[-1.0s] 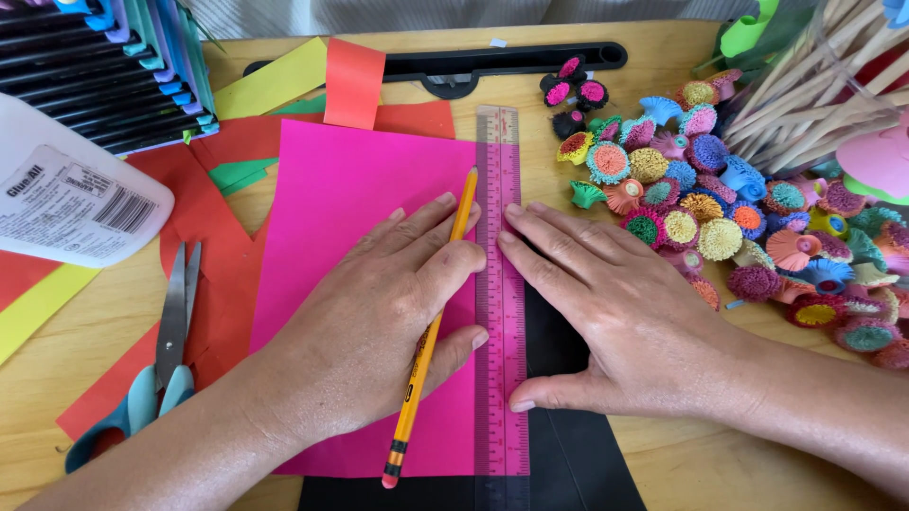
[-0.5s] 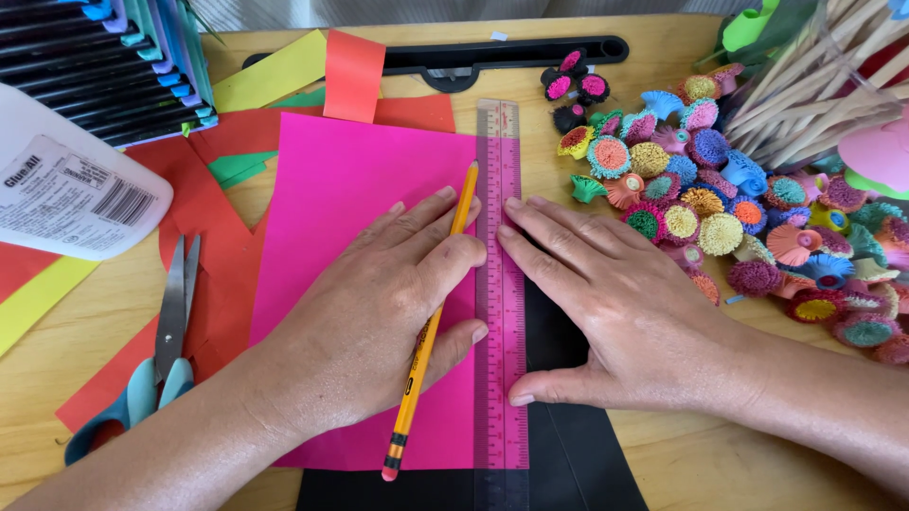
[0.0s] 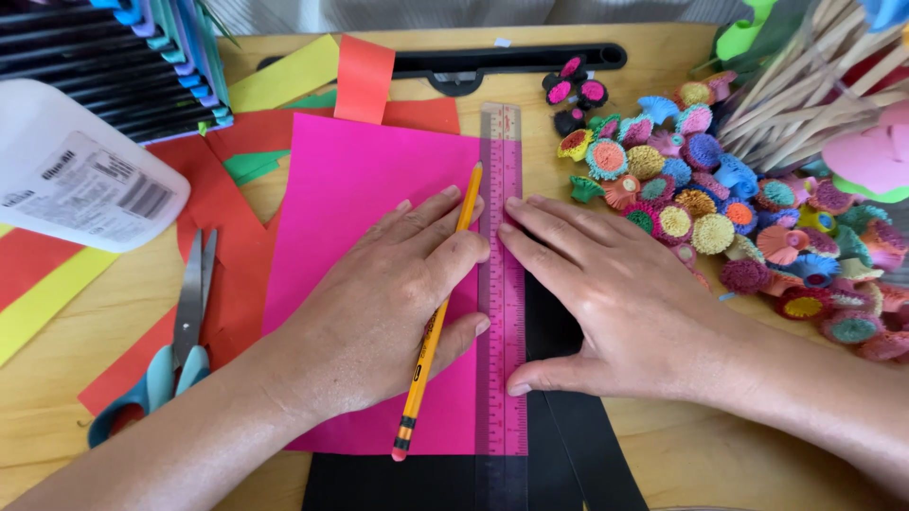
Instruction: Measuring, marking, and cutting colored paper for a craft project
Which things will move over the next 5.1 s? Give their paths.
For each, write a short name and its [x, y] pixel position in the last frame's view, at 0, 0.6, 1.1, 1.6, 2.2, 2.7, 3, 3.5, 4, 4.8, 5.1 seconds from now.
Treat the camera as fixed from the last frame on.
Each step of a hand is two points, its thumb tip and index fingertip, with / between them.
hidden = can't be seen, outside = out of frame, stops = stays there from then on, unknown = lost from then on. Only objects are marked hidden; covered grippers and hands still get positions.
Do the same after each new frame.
yellow pencil: [436, 314] [436, 313] [392, 230] [373, 185] [392, 187] [397, 195] [400, 193] [401, 181] [379, 281] outside outside
left hand: [491, 323]/[483, 264] [495, 324]/[490, 258] [463, 184]/[469, 136] [455, 150]/[458, 139] [460, 155]/[463, 147] [463, 156]/[467, 151] [461, 158]/[465, 155] [463, 153]/[458, 157] [461, 245]/[459, 250] [431, 502]/outside [396, 510]/outside
right hand: [509, 395]/[504, 227] [510, 400]/[493, 209] stops

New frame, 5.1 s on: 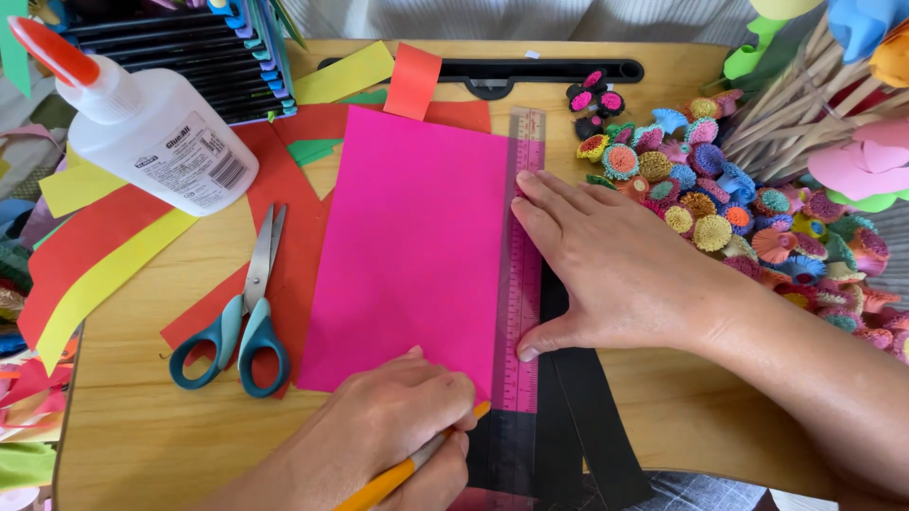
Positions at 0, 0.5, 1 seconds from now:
yellow pencil: [401, 473] [399, 468] [325, 438]
left hand: [428, 436]/[440, 438] [450, 432]/[448, 435] [481, 393]/[410, 427]

